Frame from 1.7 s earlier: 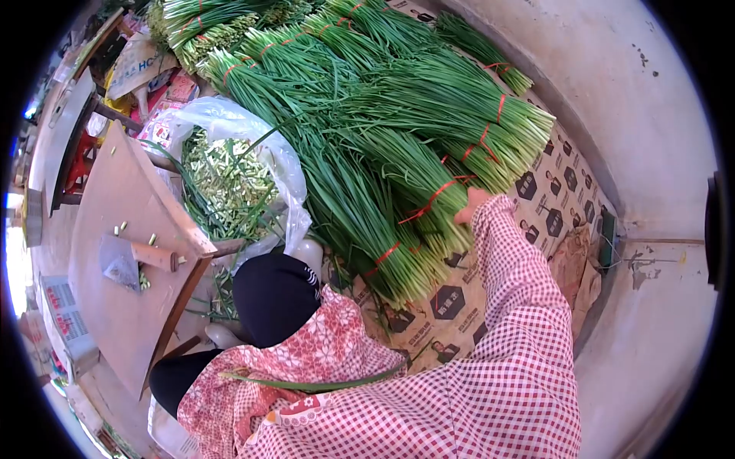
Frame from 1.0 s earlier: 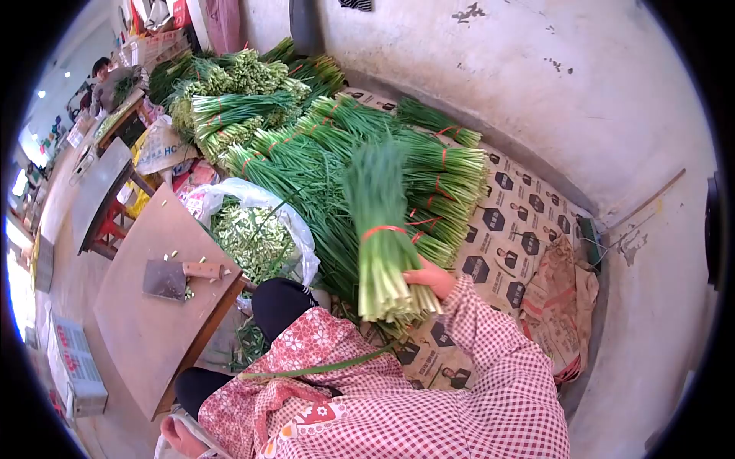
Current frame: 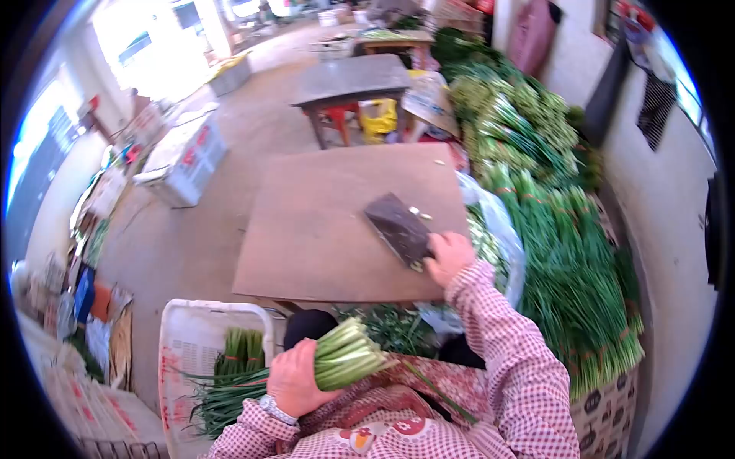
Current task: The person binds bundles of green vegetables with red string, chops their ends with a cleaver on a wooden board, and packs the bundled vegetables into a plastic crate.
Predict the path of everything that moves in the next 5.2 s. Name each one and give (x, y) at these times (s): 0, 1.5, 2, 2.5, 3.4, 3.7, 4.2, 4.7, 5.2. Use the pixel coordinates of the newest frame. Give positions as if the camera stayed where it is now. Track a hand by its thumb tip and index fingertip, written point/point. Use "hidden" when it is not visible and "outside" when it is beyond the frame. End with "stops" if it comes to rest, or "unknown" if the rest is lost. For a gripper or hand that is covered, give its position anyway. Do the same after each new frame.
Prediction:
bundle of green chives tied with red string: (287, 376) (296, 267) (299, 261) (286, 265) (279, 270) (278, 265) (281, 264) (276, 264) (280, 300)
cleaver with wooden handle: (407, 234) (427, 244) (401, 247) (401, 242) (397, 246) (394, 241) (370, 223) (372, 218) (399, 231)
left hand: (342, 390)/(316, 344) (336, 286)/(325, 226) (355, 268)/(341, 216) (357, 268)/(346, 236) (352, 263)/(348, 237) (351, 262)/(346, 236) (353, 262)/(349, 237) (354, 265)/(348, 231) (347, 331)/(347, 287)
right hand: (429, 261)/(434, 238) (438, 289)/(446, 263) (413, 281)/(417, 271) (416, 265)/(418, 246) (411, 276)/(414, 250) (406, 269)/(409, 241) (382, 248)/(385, 233) (387, 241)/(392, 225) (363, 264)/(369, 243)

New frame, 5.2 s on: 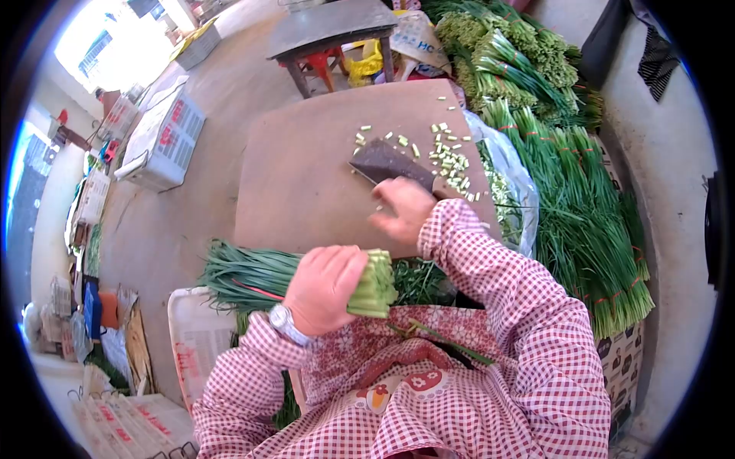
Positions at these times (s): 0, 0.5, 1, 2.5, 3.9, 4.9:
bundle of green chives tied with red string: (287, 280) (293, 322) (290, 279) (316, 264) (311, 283) (312, 274)
left hand: (368, 302)/(364, 253) (270, 341)/(305, 334) (262, 296)/(313, 271) (260, 269)/(314, 229) (271, 293)/(304, 258) (280, 277)/(309, 253)
right hand: (374, 220)/(378, 195) (357, 353)/(328, 306) (380, 342)/(358, 284) (415, 382)/(422, 371) (394, 325)/(393, 316) (393, 324)/(391, 309)

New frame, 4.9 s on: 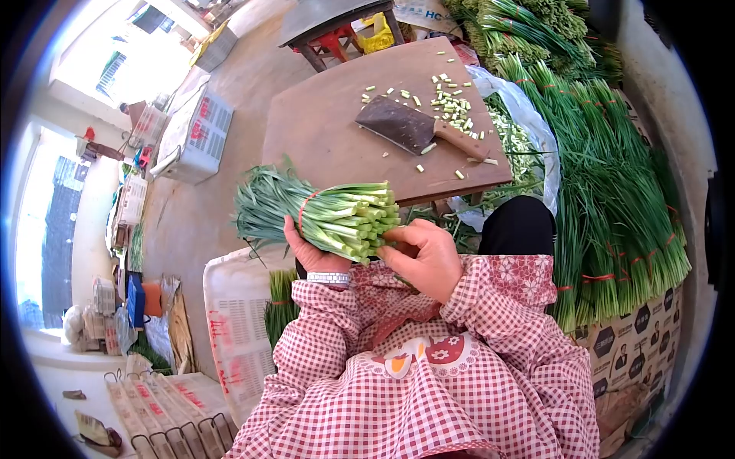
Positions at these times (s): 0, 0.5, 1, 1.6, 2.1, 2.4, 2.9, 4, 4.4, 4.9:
bundle of green chives tied with red string: (316, 213) (319, 216) (318, 219) (269, 204) (331, 250) (344, 241) (318, 270) (325, 255) (315, 261) (315, 259)
left hand: (286, 216)/(313, 194) (290, 221)/(318, 196) (283, 223)/(315, 197) (255, 259)/(293, 240) (322, 337)/(301, 265) (322, 282)/(322, 258) (285, 285)/(289, 259) (298, 264)/(302, 256) (286, 259)/(296, 253) (285, 258)/(294, 251)
right hand: (386, 251)/(386, 237) (385, 251)/(387, 241) (387, 256)/(392, 250) (373, 272)/(360, 243) (335, 286)/(328, 265) (358, 288)/(345, 264) (372, 251)/(367, 245) (338, 320)/(336, 303) (333, 274)/(331, 249) (333, 269)/(334, 248)

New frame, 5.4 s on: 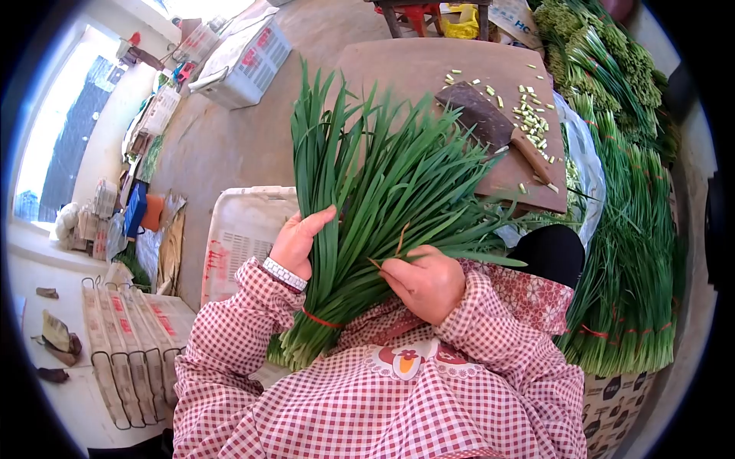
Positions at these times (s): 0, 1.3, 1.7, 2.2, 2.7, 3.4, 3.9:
bundle of green chives tied with red string: (365, 224) (363, 232) (362, 229) (363, 225) (376, 227) (411, 212) (401, 221)
left hand: (330, 209)/(340, 206) (349, 216)/(350, 204) (349, 218)/(348, 203) (352, 216)/(350, 203) (349, 215)/(350, 205) (370, 264)/(350, 187) (363, 244)/(332, 177)
right hand: (390, 277)/(392, 270) (368, 308)/(377, 283) (364, 283)/(366, 277) (372, 275)/(374, 270) (446, 224)/(446, 219) (604, 160)/(603, 166) (597, 167)/(606, 152)

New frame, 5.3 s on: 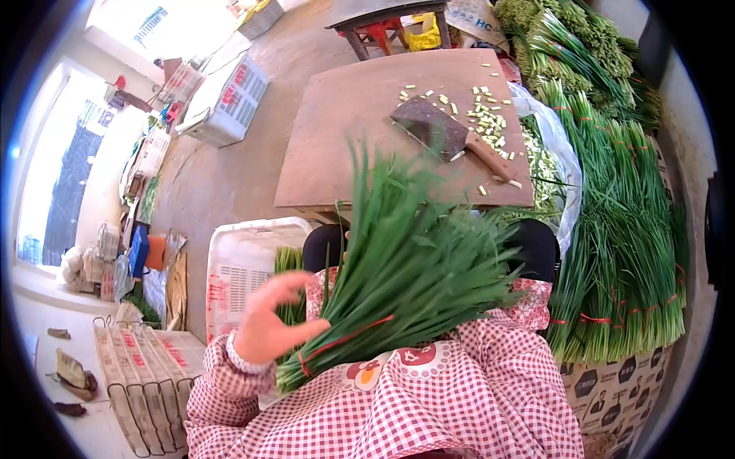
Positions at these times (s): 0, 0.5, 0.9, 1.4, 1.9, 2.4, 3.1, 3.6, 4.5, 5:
bundle of green chives tied with red string: (388, 287) (347, 270) (333, 272) (355, 271) (311, 317) (182, 174) (232, 264) (268, 311) (274, 301) (275, 289)
left hand: (324, 336)/(311, 274) (318, 298)/(323, 274) (304, 281)/(308, 263) (327, 374)/(300, 318) (277, 321)/(278, 306) (285, 283)/(176, 190) (257, 314)/(200, 264) (254, 342)/(248, 302) (273, 302)/(252, 287) (275, 277)/(256, 271)
right hand: (374, 229)/(355, 231) (392, 306)/(371, 284) (364, 274)/(359, 262) (380, 303)/(375, 281) (308, 352)/(285, 287) (225, 217)/(211, 114) (237, 261)/(233, 226) (259, 292)/(266, 274) (330, 210)/(310, 180) (333, 209)/(314, 180)

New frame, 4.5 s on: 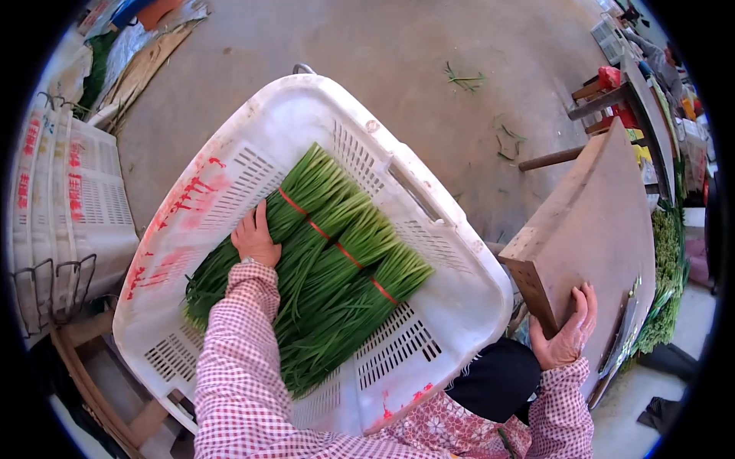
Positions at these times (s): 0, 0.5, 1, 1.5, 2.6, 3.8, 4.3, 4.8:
bundle of green chives tied with red string: (266, 224) (281, 211) (284, 215) (255, 233) (255, 233) (255, 233) (255, 233) hidden
left hand: (273, 242)/(259, 200) (309, 217)/(283, 174) (309, 206)/(299, 192) (295, 305)/(301, 274) (281, 323)/(269, 322) (290, 331)/(281, 329) (245, 308)/(249, 310) (572, 425)/(569, 424)
right hand: (539, 321)/(579, 289) (541, 322)/(577, 290) (543, 324)/(579, 290) (546, 315)/(580, 285) (548, 310)/(579, 283) (549, 312)/(579, 284) (566, 343)/(586, 328) outside

